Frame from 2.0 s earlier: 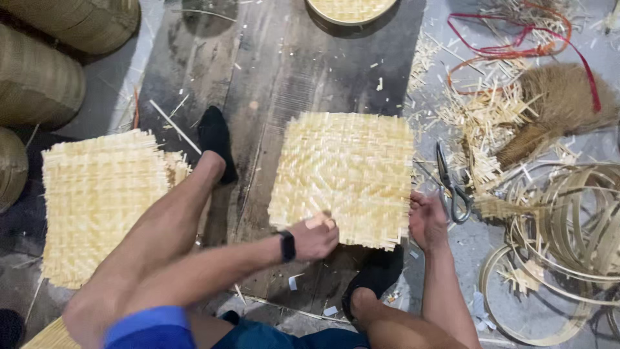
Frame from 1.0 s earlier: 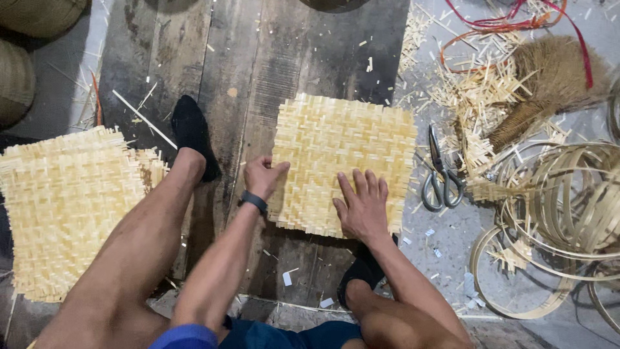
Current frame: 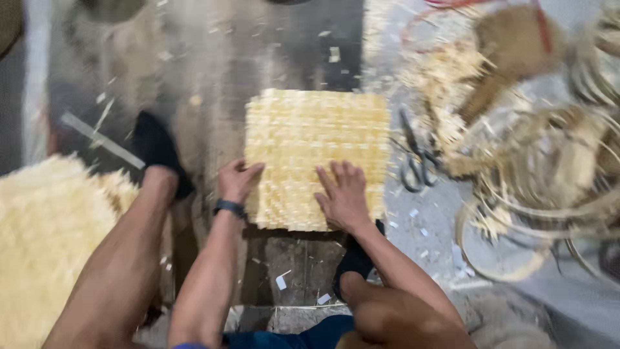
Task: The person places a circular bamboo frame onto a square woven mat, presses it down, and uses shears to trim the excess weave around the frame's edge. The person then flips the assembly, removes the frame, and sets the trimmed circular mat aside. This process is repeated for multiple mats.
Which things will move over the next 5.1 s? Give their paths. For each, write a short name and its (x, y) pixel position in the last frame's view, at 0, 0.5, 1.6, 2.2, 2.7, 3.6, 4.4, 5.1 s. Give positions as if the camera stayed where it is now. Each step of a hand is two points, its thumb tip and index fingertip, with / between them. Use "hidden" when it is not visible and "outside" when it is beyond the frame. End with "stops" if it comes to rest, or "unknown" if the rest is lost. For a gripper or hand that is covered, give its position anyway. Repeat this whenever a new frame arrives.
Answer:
square woven bamboo mat: (316, 160) (314, 159) (330, 165) stops
circular bamboo hoop: (538, 173) (538, 173) (543, 178) (600, 161) (393, 189) (365, 229) (355, 199) (353, 183)
left hand: (261, 164)/(244, 160) (259, 164)/(243, 160) (256, 163)/(227, 149) (367, 133)/(359, 109) (321, 129)/(324, 153) (320, 173)/(307, 195) (265, 152)/(267, 184) (272, 141)/(272, 163)
right hand: (318, 194)/(321, 167) (549, 202)/(577, 211) (534, 222)/(531, 226) outside (507, 140)/(472, 162) (438, 175)/(456, 202) (469, 155)/(435, 166) (448, 158)/(433, 182)

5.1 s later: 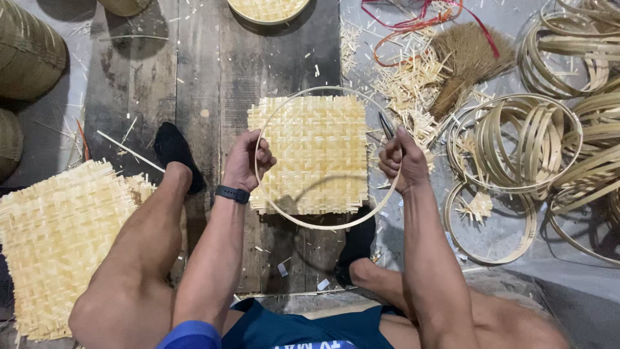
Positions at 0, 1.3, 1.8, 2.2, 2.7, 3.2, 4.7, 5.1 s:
square woven bamboo mat: (309, 155) (309, 155) (309, 155) (309, 155) (309, 155) (309, 155) (309, 155) (310, 142)
circular bamboo hoop: (328, 158) (310, 158) (313, 161) (313, 162) (313, 159) (312, 159) (314, 151) (311, 149)
left hand: (256, 128)/(257, 146) (255, 154)/(251, 155) (262, 165)/(256, 164) (263, 167)/(258, 167) (264, 163)/(258, 162) (263, 164)/(258, 163) (309, 104)/(305, 103) (309, 101)/(305, 107)
right hand: (403, 126)/(396, 149) (362, 155)/(365, 153) (362, 157)/(368, 155) (362, 158)/(368, 155) (363, 156)/(368, 154) (362, 156)/(365, 155) (300, 177)/(303, 163) (321, 99)/(321, 100)

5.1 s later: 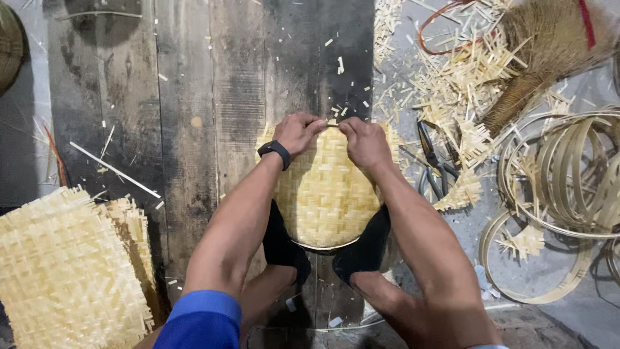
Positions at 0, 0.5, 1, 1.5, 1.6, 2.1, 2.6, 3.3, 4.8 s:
square woven bamboo mat: (325, 184) (322, 186) (323, 188) (324, 192) (323, 188) (323, 192) (330, 195) (328, 180) (327, 204)
circular bamboo hoop: (325, 187) (324, 190) (326, 192) (327, 198) (326, 193) (326, 196) (330, 199) (326, 191) (327, 216)
left hand: (325, 121)/(320, 124) (322, 125)/(315, 127) (321, 129)/(313, 129) (317, 127)/(299, 109) (299, 131)/(281, 113) (271, 155)/(271, 164) (269, 173)/(268, 187) (262, 189)/(259, 190) (271, 208)/(274, 203)
right hand: (342, 124)/(342, 122) (371, 143)/(368, 157) (375, 141)/(370, 158) (319, 120)/(323, 127) (307, 125)/(315, 134) (288, 138)/(319, 144) (271, 161)/(300, 155) (369, 182)/(376, 165) (394, 199)/(383, 203)

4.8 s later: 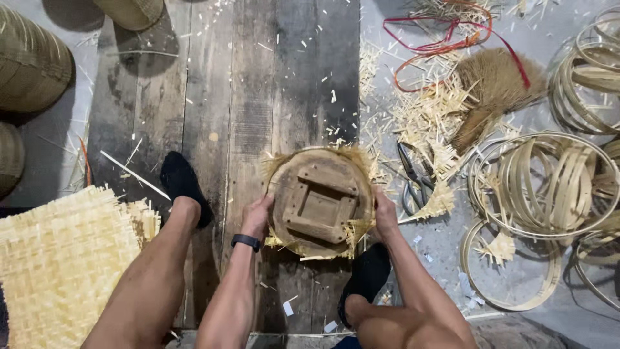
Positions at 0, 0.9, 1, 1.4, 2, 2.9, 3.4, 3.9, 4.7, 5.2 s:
metal shears: (414, 182) (414, 182) (414, 182) (411, 184) (385, 210) (381, 196) (381, 195) (379, 194) (362, 182) (357, 178)
left hand: (272, 195)/(273, 194) (302, 208)/(290, 195) (302, 208)/(289, 194) (344, 187)/(306, 174) (350, 213)/(330, 184) (343, 225)/(339, 189) (330, 224)/(341, 195) (325, 229)/(342, 205) (349, 227)/(329, 193) (339, 235)/(331, 198)
right hand: (376, 186)/(368, 195) (326, 199)/(329, 173) (338, 194)/(340, 177) (410, 200)/(425, 190) (386, 222)/(399, 213) (385, 207)/(398, 199) (387, 202)/(399, 198) (386, 201)/(397, 195) (378, 190)/(386, 179) (374, 187)/(380, 179)

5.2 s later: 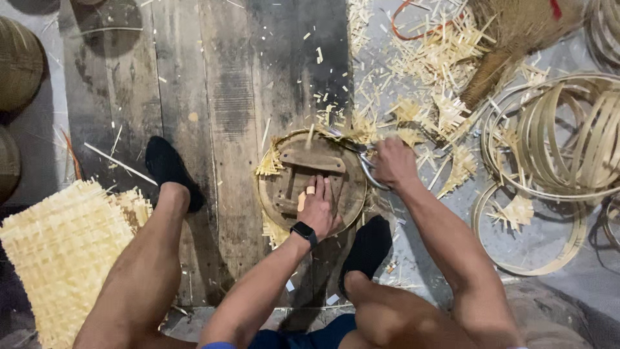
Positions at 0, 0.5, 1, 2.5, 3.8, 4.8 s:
metal shears: (358, 151) (366, 150) (357, 153) (362, 151) (380, 164) (376, 161)
left hand: (336, 219)/(326, 180) (324, 220)/(327, 185) (354, 188)/(311, 165) (327, 228)/(333, 186) (349, 222)/(333, 185) (323, 233)/(333, 200)
right hand: (375, 164)/(383, 154) (378, 158)/(389, 147) (379, 166)/(390, 170) (376, 171)/(388, 149) (391, 175)/(397, 163) (398, 168)/(403, 164)

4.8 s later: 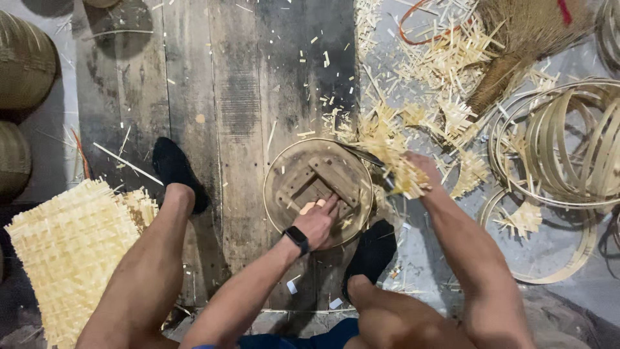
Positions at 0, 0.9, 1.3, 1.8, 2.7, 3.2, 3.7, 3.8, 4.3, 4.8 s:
square woven bamboo mat: (318, 193) (317, 191) hidden hidden hidden hidden hidden hidden hidden (304, 156)
round wooden mold: (318, 194) (316, 191) (315, 186) (315, 186) (315, 186) (315, 186) (315, 186) (315, 186) (306, 187) (247, 235)
circular bamboo hoop: (318, 194) (317, 191) (317, 193) (319, 196) (316, 192) (320, 185) (322, 167) (324, 167) (324, 169) (296, 171)
metal shears: (378, 162) (377, 149) (439, 144) (421, 153) stops
left hand: (326, 234)/(336, 201) (313, 229)/(328, 210) (321, 196)/(326, 188) (335, 148)/(327, 140) (280, 158)/(271, 158) (272, 183)/(268, 190) (302, 211)/(298, 211) (309, 213)/(308, 214) (308, 208)/(304, 210) (288, 191)/(274, 183)
right hand: (401, 168)/(406, 164) (408, 154)/(405, 149) (433, 154)/(446, 155) (363, 176)/(366, 176) (366, 194)/(367, 195) (367, 196)/(369, 195) (376, 180)/(376, 183) (378, 179)/(378, 182) (378, 177)/(384, 175) (308, 164)/(310, 156)

